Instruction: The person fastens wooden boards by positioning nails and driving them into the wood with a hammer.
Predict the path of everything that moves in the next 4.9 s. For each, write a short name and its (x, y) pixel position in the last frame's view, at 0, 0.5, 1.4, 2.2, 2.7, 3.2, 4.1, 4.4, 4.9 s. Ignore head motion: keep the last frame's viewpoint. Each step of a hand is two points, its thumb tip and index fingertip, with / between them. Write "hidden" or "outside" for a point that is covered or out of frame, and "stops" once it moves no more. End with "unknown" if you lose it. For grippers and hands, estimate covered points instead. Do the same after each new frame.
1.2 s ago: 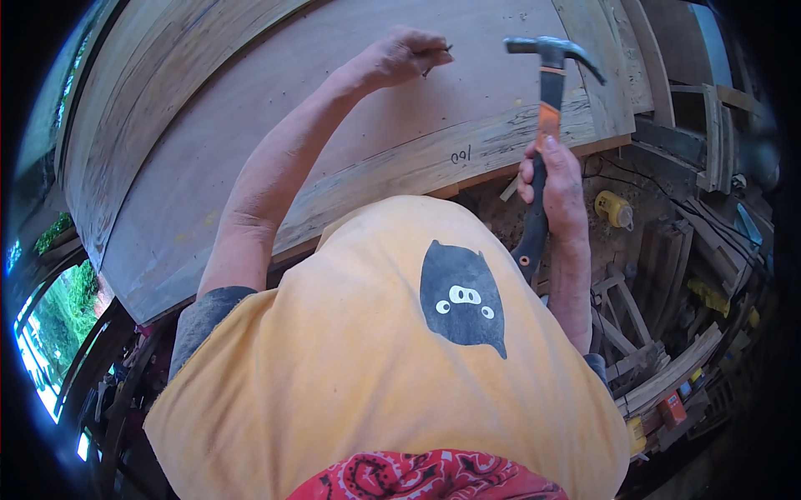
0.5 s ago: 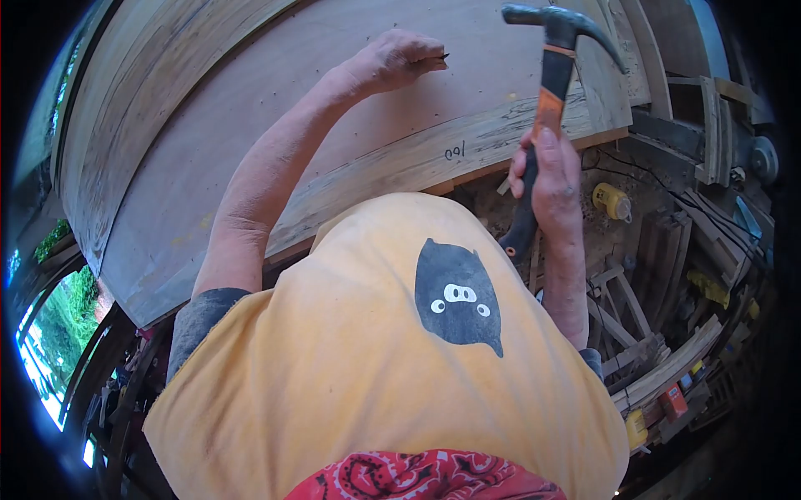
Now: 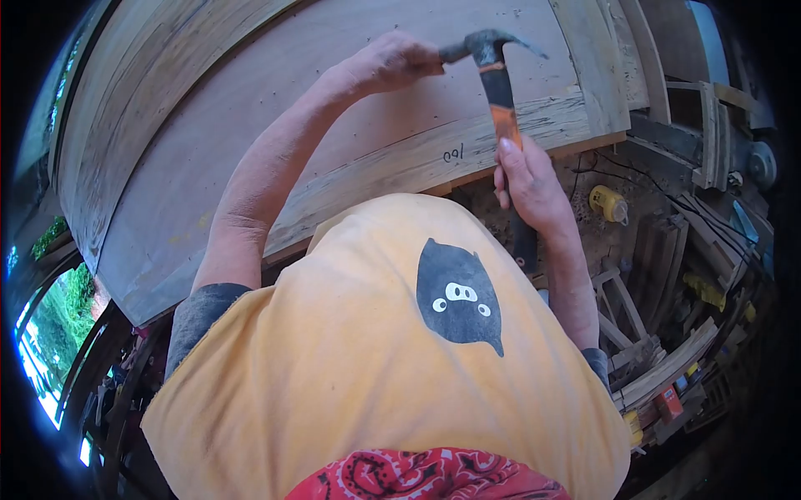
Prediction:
claw hammer with orange and black handle: (504, 122) (506, 132) (550, 81) (459, 138) (456, 142) (451, 143) (466, 154) (419, 135) (421, 86)
dark metal nail: (436, 60) hidden hidden (186, 81) (195, 68) (190, 73) (194, 69) (190, 74) (188, 75)
left hand: (441, 66)/(432, 63) (242, 34)/(248, 36) (182, 80)/(186, 89) (185, 79)/(188, 83) (196, 70)/(199, 72) (194, 72)/(196, 77) stops
right hand: (517, 134)/(506, 155) (501, 156)/(504, 160) (515, 113)/(500, 117) (457, 155)/(474, 160) (449, 152)/(466, 157) (452, 153)/(458, 170) (447, 186)/(427, 159) (419, 147)/(429, 170) (413, 93)/(438, 109)

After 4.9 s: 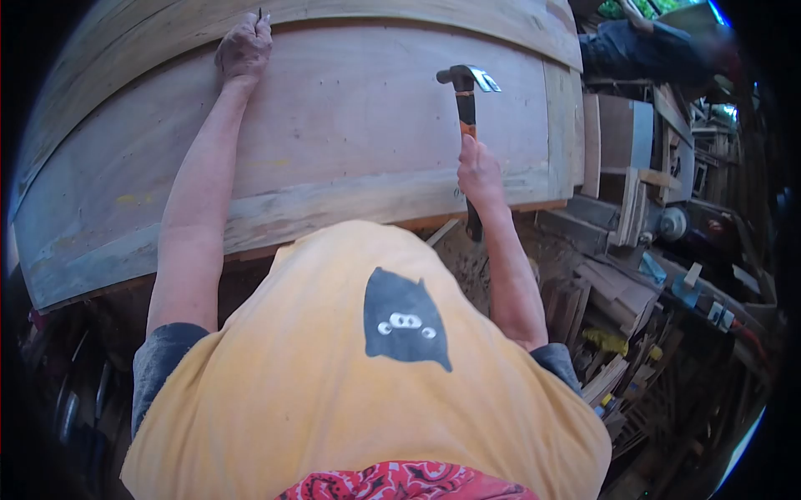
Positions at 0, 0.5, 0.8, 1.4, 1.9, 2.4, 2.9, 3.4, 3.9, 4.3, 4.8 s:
claw hammer with orange and black handle: (468, 131) (468, 132) (541, 97) (470, 124) (481, 131) (482, 128) (484, 134) (487, 74) (457, 63) (435, 48) (431, 49)
right hand: (467, 134)/(467, 153) (463, 139)/(463, 158) (531, 108)/(501, 128) (475, 128)/(473, 152) (480, 130)/(472, 157) (485, 127)/(482, 146) (481, 140)/(479, 158) (486, 77)/(485, 100) (460, 66)/(455, 94) (442, 49)/(437, 81) (433, 52)/(437, 81)

